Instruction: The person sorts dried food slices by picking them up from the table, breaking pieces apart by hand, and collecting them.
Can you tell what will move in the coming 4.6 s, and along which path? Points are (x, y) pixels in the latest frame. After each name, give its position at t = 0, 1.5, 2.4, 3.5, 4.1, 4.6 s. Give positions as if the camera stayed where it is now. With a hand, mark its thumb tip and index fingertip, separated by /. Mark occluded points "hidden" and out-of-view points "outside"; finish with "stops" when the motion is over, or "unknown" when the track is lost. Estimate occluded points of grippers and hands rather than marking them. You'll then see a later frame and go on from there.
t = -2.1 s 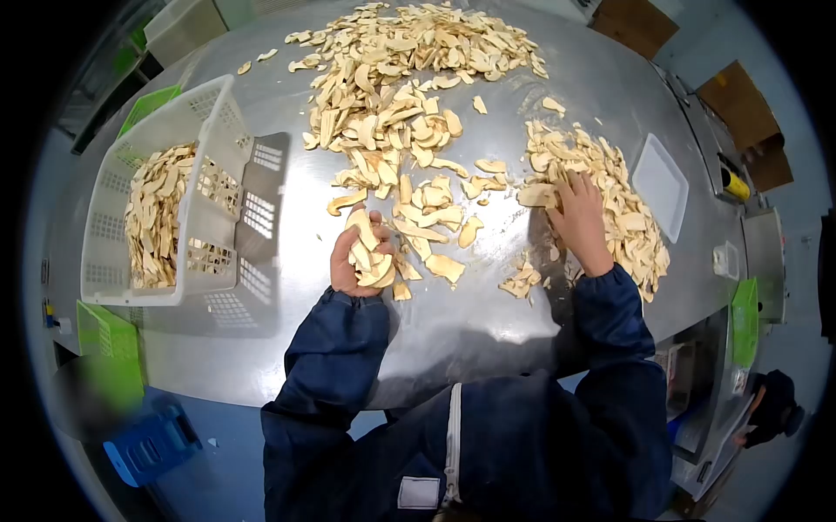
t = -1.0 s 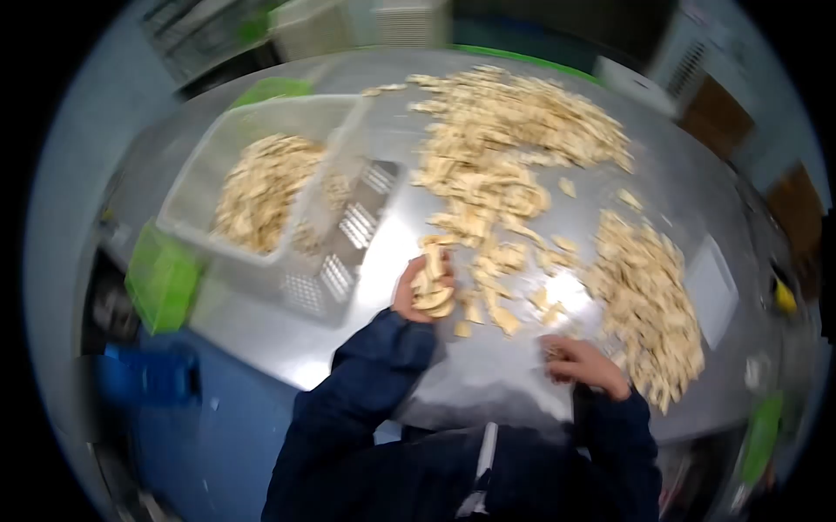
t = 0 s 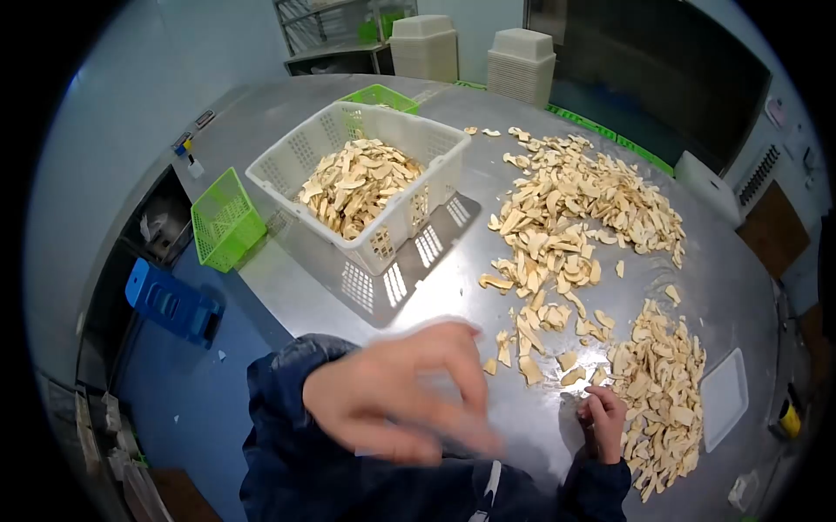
narrow dried slice: hidden hidden hidden (575, 359) (604, 378) (580, 382)
left hand: (433, 463)/(475, 447) (560, 329)/(569, 312) (549, 349)/(558, 320) (575, 357)/(579, 355) (577, 366)/(589, 338) (577, 364)/(577, 338)
right hand: (592, 397)/(586, 391) (577, 399)/(569, 393) (568, 403)/(565, 396) (588, 393)/(587, 384) (612, 385)/(610, 379) (592, 389)/(597, 376)

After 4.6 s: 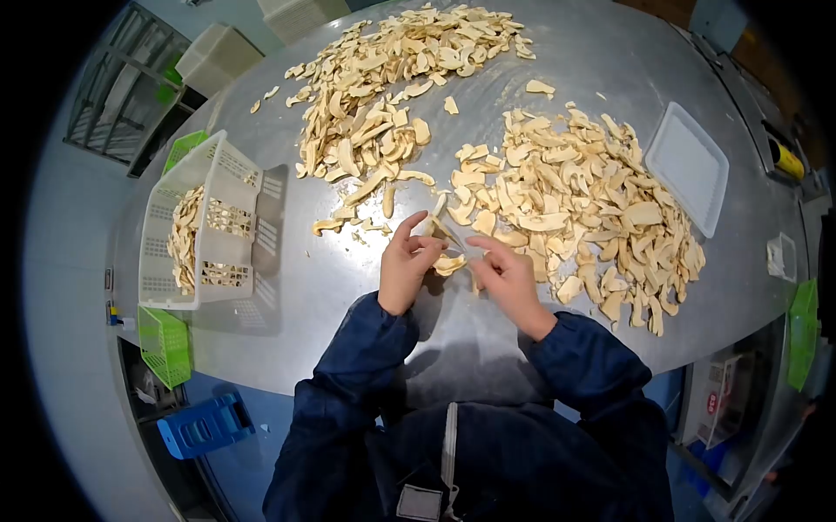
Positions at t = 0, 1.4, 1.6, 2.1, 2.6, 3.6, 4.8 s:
bunch of dried slices: hidden (526, 250) (533, 247) (523, 263) (505, 276) (516, 264) (502, 277)
narrow dried slice: (451, 264) (470, 270) (472, 268) (474, 263) (450, 257) (459, 249) hidden
left hand: (437, 246)/(425, 217) (462, 309)/(449, 285) (451, 296)/(444, 280) (470, 276)/(454, 253) (442, 260)/(454, 265) (444, 243)/(435, 234) (404, 241)/(391, 211)
right hand: (472, 263)/(471, 243) (534, 228)/(520, 223) (542, 224)/(527, 223) (522, 234)/(504, 238) (489, 251)/(478, 250) (504, 245)/(495, 228) (495, 249)/(493, 253)

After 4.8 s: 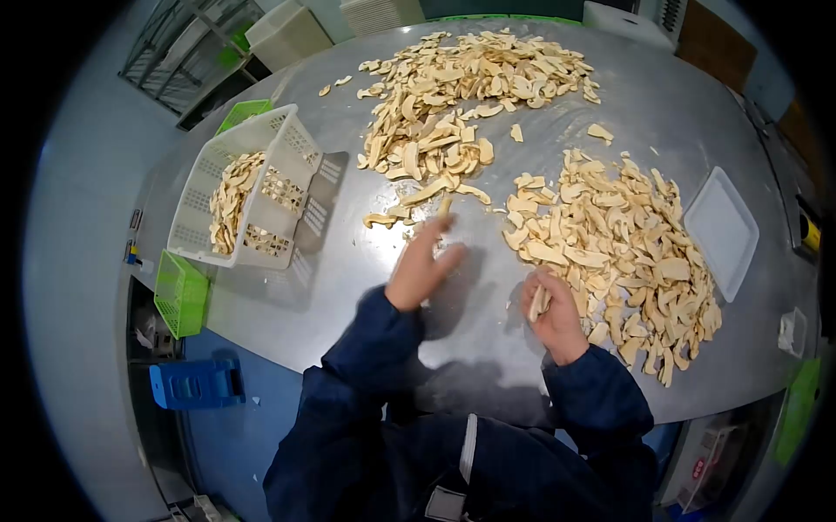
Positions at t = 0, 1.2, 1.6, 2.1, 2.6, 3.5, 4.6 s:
bunch of dried slices: (538, 301) (550, 275) (548, 279) (557, 291) (542, 297) (534, 306) (535, 294)
long flat dried slice: hidden (500, 278) (502, 286) (494, 285) (519, 279) (533, 281) hidden
left hand: (456, 249)/(450, 219) (484, 277)/(492, 277) (480, 279)/(488, 287) (488, 287)/(503, 285) (496, 291)/(504, 298) (514, 298)/(513, 305) (501, 275)/(502, 259)
right hand: (538, 275)/(535, 278) (533, 271)/(529, 268) (529, 275)/(532, 282) (558, 261)/(539, 246) (546, 264)/(531, 281) (526, 277)/(524, 277) (525, 277)/(519, 270)

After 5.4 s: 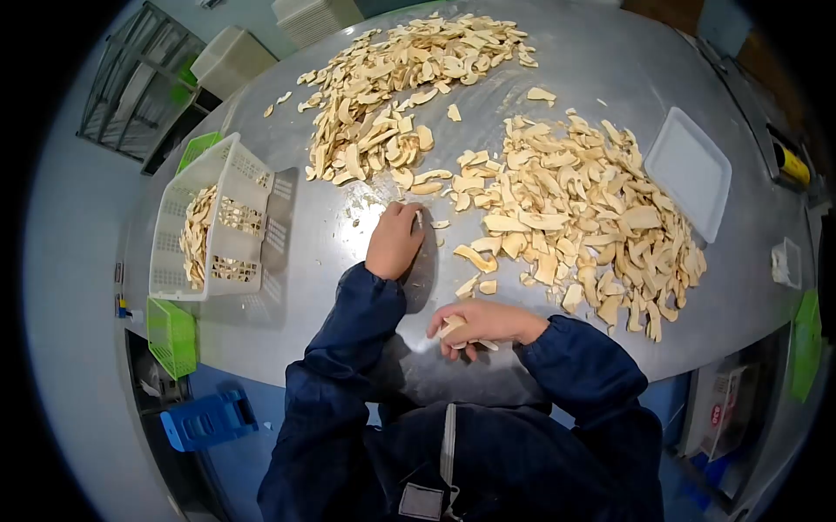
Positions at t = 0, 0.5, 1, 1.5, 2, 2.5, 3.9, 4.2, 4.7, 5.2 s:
bunch of dried slices: (457, 329) (494, 268) (490, 269) (501, 271) (495, 273) (501, 271) (494, 277) (487, 278) (498, 280) (494, 278)
long tan dried slice: (426, 188) (423, 186) (444, 207) (466, 254) (458, 247) (460, 248) hidden hidden hidden hidden
left hand: (422, 231)/(424, 211) (414, 188)/(412, 175) (435, 216)/(445, 230) (452, 244)/(473, 259) (448, 243)/(460, 248) (447, 247)/(456, 244) (462, 255)/(473, 230) (466, 260)/(475, 225) (420, 192)/(419, 165) (397, 222)/(393, 202)
right hand: (447, 344)/(432, 337) (484, 248)/(483, 230) (477, 255)/(470, 239) (486, 243)/(485, 245) (480, 252)/(474, 250) (492, 243)/(489, 245) (487, 244)/(482, 251) (476, 249)/(470, 253) (490, 250)/(481, 247) (487, 249)/(480, 248)

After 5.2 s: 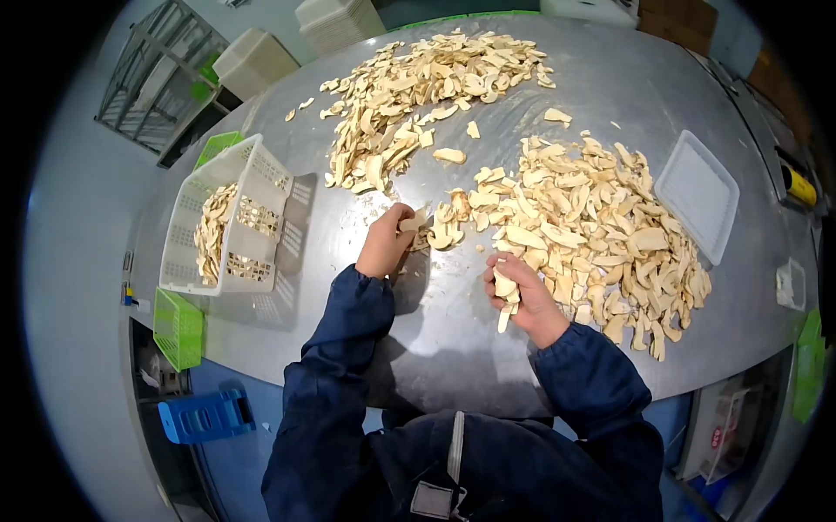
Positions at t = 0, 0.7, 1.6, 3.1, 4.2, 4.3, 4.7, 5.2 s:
bunch of dried slices: (506, 292) (498, 299) (498, 296) (499, 301) (507, 295) (510, 293) (503, 298) (496, 308)
curved dried slice: (413, 222) (458, 274) hidden hidden hidden hidden hidden hidden
short dried slice: hidden hidden (443, 242) (483, 278) hidden hidden hidden hidden
small dried slice: hidden hidden hidden hidden hidden hidden (452, 250) (474, 276)
left hand: (414, 233)/(411, 213) (452, 279)/(460, 257) (440, 254)/(441, 241) (470, 286)/(466, 293) (455, 270)/(453, 251) (445, 251)/(435, 225) (452, 256)/(444, 244) (467, 277)/(469, 266)
right hand: (500, 264)/(493, 263) (478, 282)/(476, 282) (493, 272)/(478, 267) (485, 273)/(483, 270) (502, 270)/(487, 267) (504, 263)/(493, 267) (492, 265)/(488, 268) (477, 280)/(478, 283)

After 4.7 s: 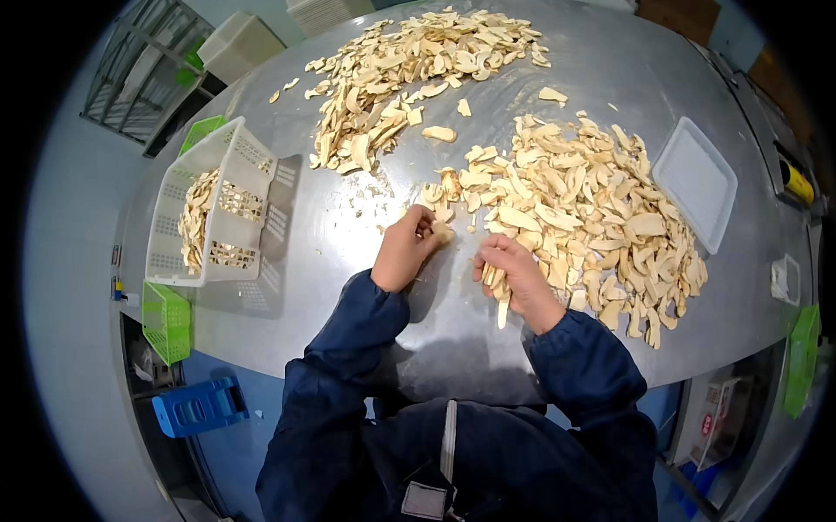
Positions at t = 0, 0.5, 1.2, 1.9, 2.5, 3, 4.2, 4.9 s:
small dried slice: (441, 232) (465, 259) hidden hidden hidden hidden hidden hidden
curled dried slice: hidden hidden (431, 202) (464, 245) hidden hidden hidden hidden
left hand: (442, 238)/(433, 226) (458, 261)/(460, 249) (437, 213)/(426, 199) (457, 230)/(454, 228) (441, 236)/(446, 227) (403, 234)/(399, 227) (456, 191)/(455, 179) (449, 197)/(453, 173)
right hand: (484, 249)/(480, 251) (469, 264)/(470, 267) (485, 253)/(477, 250) (476, 256)/(470, 252) (485, 252)/(476, 258) (492, 246)/(481, 249) stops

